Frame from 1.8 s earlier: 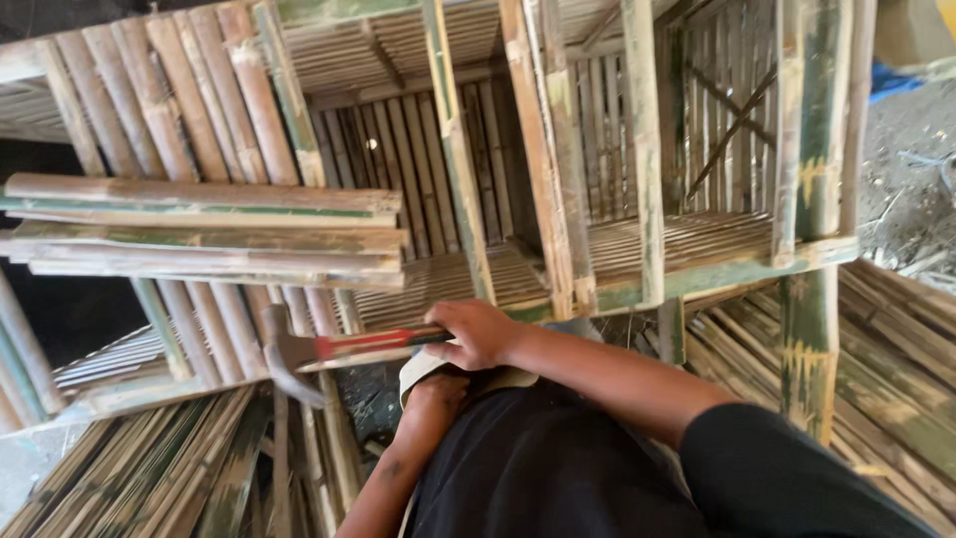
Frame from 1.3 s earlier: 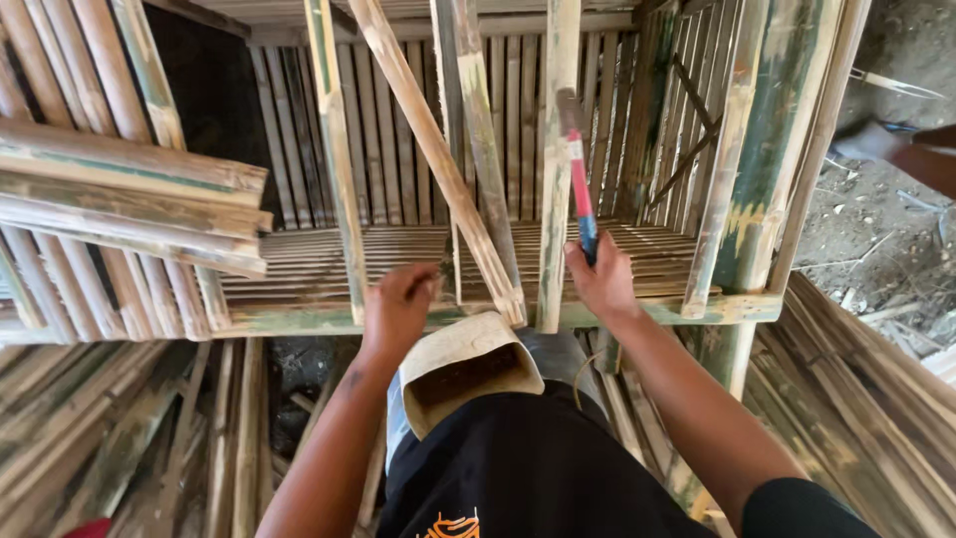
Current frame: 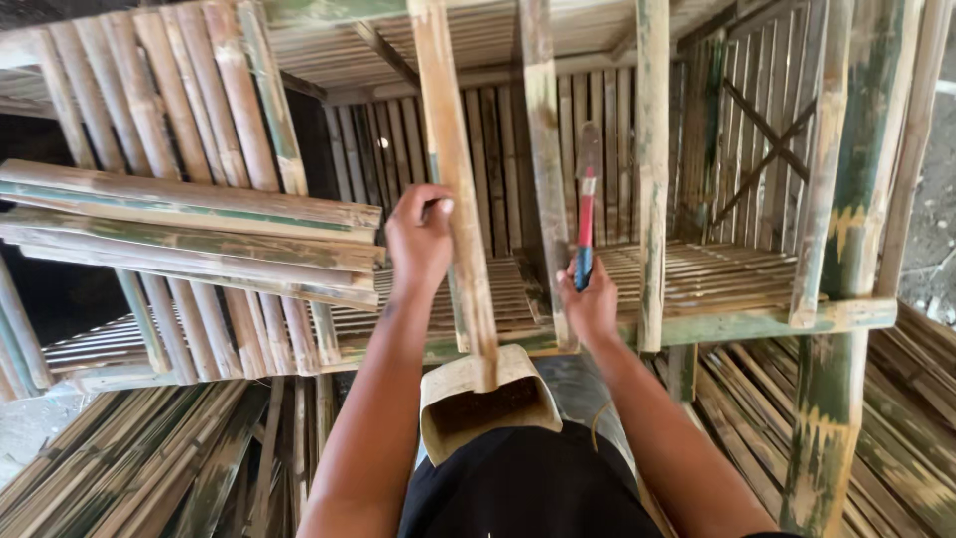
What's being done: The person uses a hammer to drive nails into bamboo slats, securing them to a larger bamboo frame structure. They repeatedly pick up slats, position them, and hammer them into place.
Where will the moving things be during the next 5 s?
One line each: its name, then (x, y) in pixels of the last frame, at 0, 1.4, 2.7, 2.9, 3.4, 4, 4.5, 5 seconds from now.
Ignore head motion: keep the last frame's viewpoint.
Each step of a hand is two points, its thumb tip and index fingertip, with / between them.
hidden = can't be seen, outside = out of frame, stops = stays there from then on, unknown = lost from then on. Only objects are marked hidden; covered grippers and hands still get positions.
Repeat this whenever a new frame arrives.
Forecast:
red-handled claw hammer: (586, 212) (576, 155) (597, 124) (587, 120) (589, 122) (577, 138) (576, 138) (585, 141)
tan bamboo slat: (454, 172) (520, 193) (572, 139) (567, 155) (566, 155) (551, 174) (553, 174) (545, 136)
grey-green bamboo slat: (545, 164) (251, 302) stops
left hand: (446, 204)/(448, 199) (470, 222)/(469, 214) (523, 124)/(520, 120) (577, 285)/(577, 280) (587, 329)/(588, 319) (545, 323)/(546, 316) (523, 312)/(519, 306) (524, 229)/(518, 224)
right hand: (561, 272)/(573, 269) (539, 233)/(554, 224) (574, 184)/(596, 181) (574, 181)/(588, 173) (571, 190)/(585, 192) (560, 209)/(573, 203) (557, 202)/(576, 200) (565, 200)/(578, 198)

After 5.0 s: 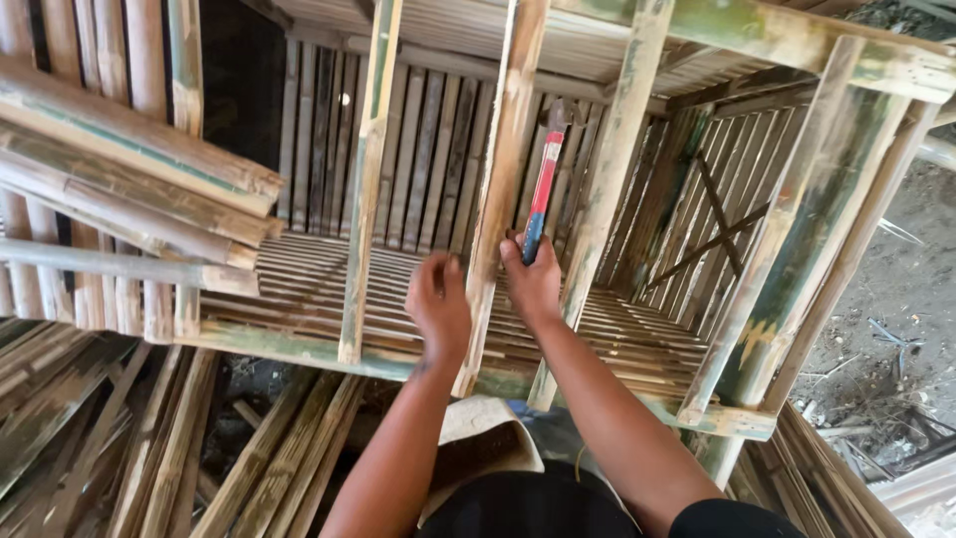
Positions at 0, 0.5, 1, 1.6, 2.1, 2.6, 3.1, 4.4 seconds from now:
red-handled claw hammer: (544, 187) (609, 103) (566, 58) (607, 147) (593, 141) (555, 38) (626, 18) (533, 317)
tan bamboo slat: (500, 172) outside outside (518, 56) (523, 48) (509, 185) stops
left hand: (453, 263)/(449, 257) outside (531, 1)/outside (522, 82)/(509, 36) (517, 117)/(517, 47) (536, 110)/(514, 40) (523, 112)/(516, 41) (382, 431)/(390, 407)
right hand: (506, 243)/(522, 242) (595, 171)/(586, 172) (575, 118)/(575, 145) (602, 197)/(582, 217) (590, 190)/(576, 211) (555, 100)/(550, 131) (587, 104)/(568, 123) (501, 343)/(512, 343)

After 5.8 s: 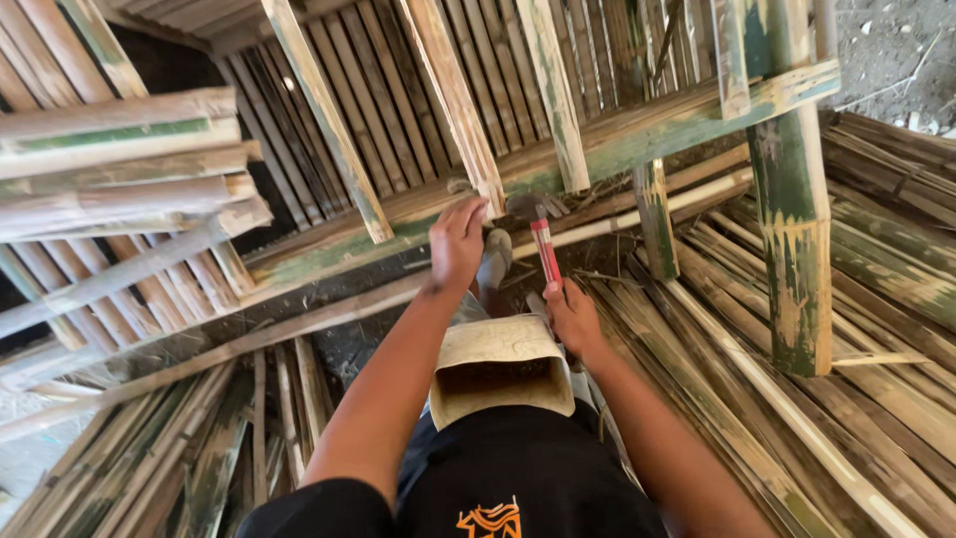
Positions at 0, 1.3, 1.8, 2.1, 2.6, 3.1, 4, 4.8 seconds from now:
red-handled claw hammer: (548, 262) (561, 238) (552, 246) (539, 251) (531, 233) (566, 257) (501, 246) (484, 260)
grey-green bamboo slat: (127, 273) (127, 273) (127, 273) (127, 273) (127, 273) (127, 273) (127, 273) (70, 325)
left hand: (483, 211)/(484, 201) (477, 165)/(482, 152) (474, 161)/(483, 153) (474, 155)/(477, 152) (474, 151)/(475, 151) (473, 157)/(476, 150) (312, 235)/(310, 229) (205, 286)/(194, 276)
right hand: (550, 284)/(548, 301) (568, 257)/(554, 279) (564, 258)/(549, 285) (550, 260)/(538, 288) (541, 259)/(540, 259) (556, 264)/(557, 245) (509, 270)/(524, 267) (491, 282)/(509, 278)

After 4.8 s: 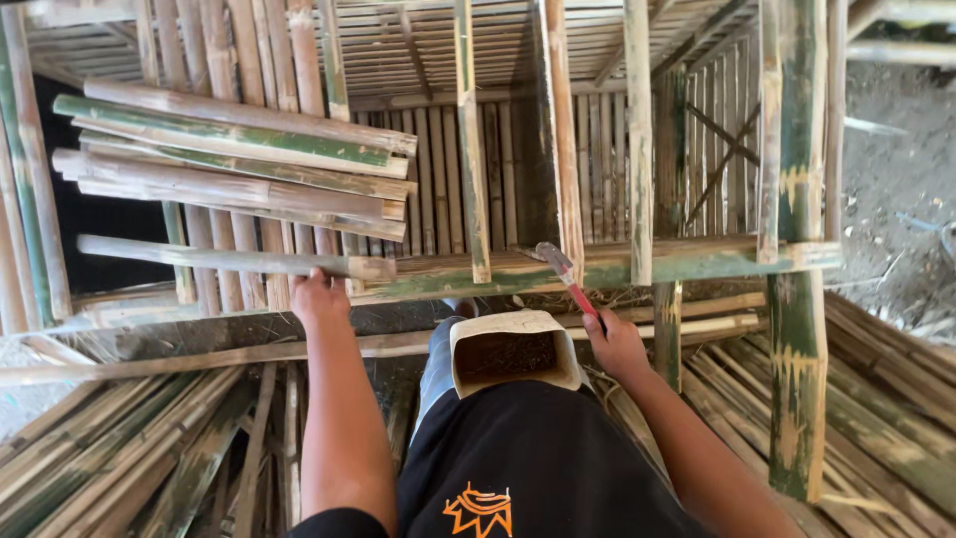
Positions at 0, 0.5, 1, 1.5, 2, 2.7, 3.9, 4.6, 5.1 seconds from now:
red-handled claw hammer: (580, 299) (641, 325) (664, 326) (682, 235) (623, 197) (647, 242) (639, 269) (625, 215) (624, 188)
grey-green bamboo slat: (236, 259) (529, 135) (555, 130) (613, 216) (559, 121) (543, 118) (563, 126) stops
left hand: (320, 263)/(310, 253) (527, 217)/(517, 195) (551, 206)/(538, 187) (498, 221)/(522, 197) (569, 186)/(556, 181) (539, 147)/(533, 138) (439, 373)/(442, 352) (500, 311)/(494, 300) (488, 287)/(477, 289)
right hand: (586, 317)/(594, 319) (646, 348)/(649, 350) (667, 349)/(668, 351) (680, 260)/(703, 234) (605, 228)/(613, 229) (623, 258)/(630, 254) (637, 315)/(639, 333) (630, 263)/(636, 281) (628, 234)/(629, 252)

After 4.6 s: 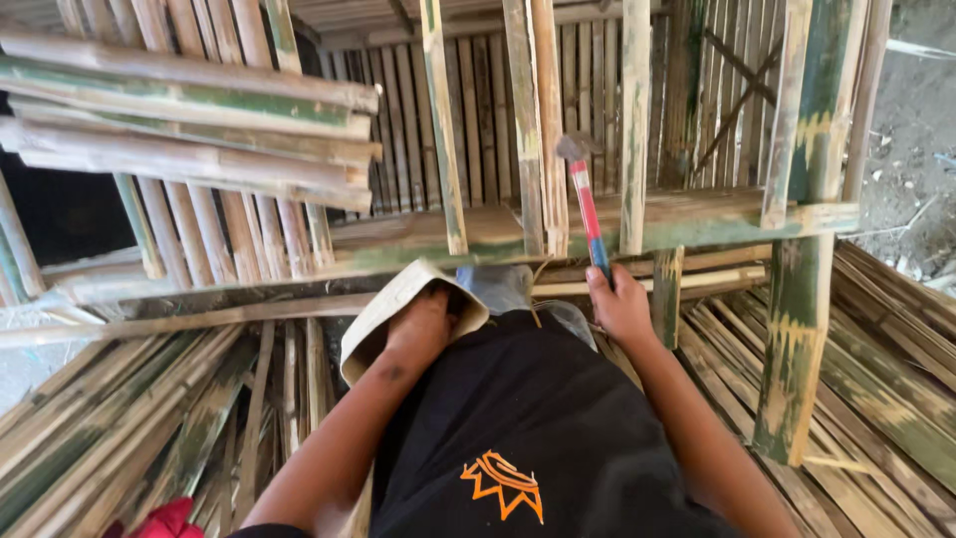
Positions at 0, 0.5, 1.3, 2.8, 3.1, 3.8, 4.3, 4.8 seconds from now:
red-handled claw hammer: (587, 209) (591, 173) (576, 159) (583, 73) (593, 56) outside outside outside
grey-green bamboo slat: (524, 108) (524, 108) (511, 72) (511, 48) (511, 48) outside outside outside
left hand: (447, 314)/(442, 301) (436, 287)/(425, 287) (523, 156)/(534, 141) (544, 117)/(555, 124) (547, 114)/(556, 120) outside outside outside
right hand: (589, 266)/(596, 285) (591, 230)/(593, 248) (579, 208)/(589, 230) (554, 138)/(557, 146) (559, 128)/(556, 137) (542, 41)/(554, 64) outside/(543, 30) (566, 37)/(571, 75)

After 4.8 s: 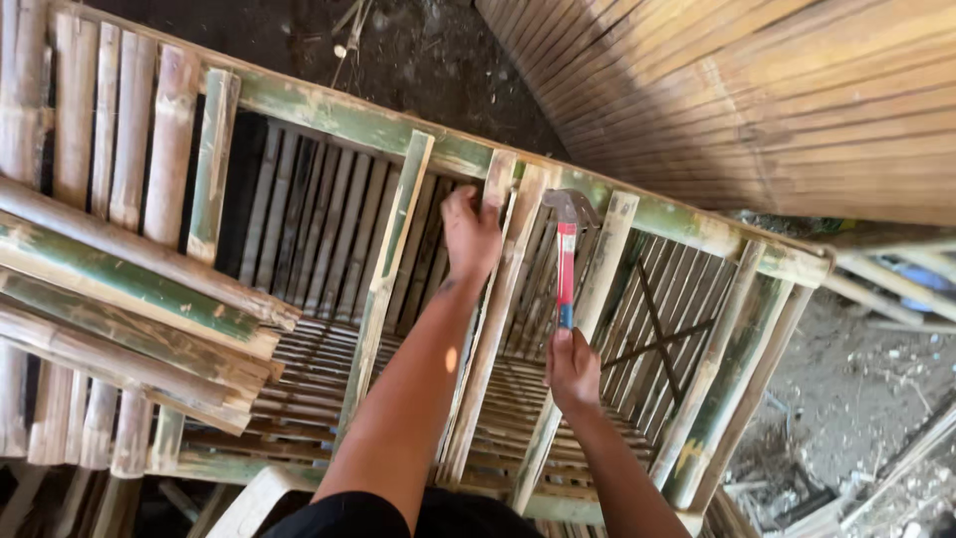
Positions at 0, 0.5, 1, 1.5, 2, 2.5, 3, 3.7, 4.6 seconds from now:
red-handled claw hammer: (566, 266) (573, 261) (550, 234) (551, 221) (586, 348) (532, 485) (514, 490) (477, 469) (490, 484)
grey-green bamboo slat: (490, 209) (471, 309) (466, 315) (468, 317) (465, 348) stops
left hand: (492, 198)/(477, 187) (505, 205)/(492, 200) (501, 205)/(489, 202) (497, 225)/(474, 202) outside outside outside (427, 442)/(420, 439) (438, 462)/(413, 455)
right hand: (562, 328)/(551, 349) (555, 327)/(541, 328) (538, 301)/(526, 301) (541, 284)/(533, 290) (563, 403)/(552, 406) (541, 524)/(543, 516) (535, 529)/(546, 524) (499, 508)/(506, 499) (512, 532)/(510, 522)

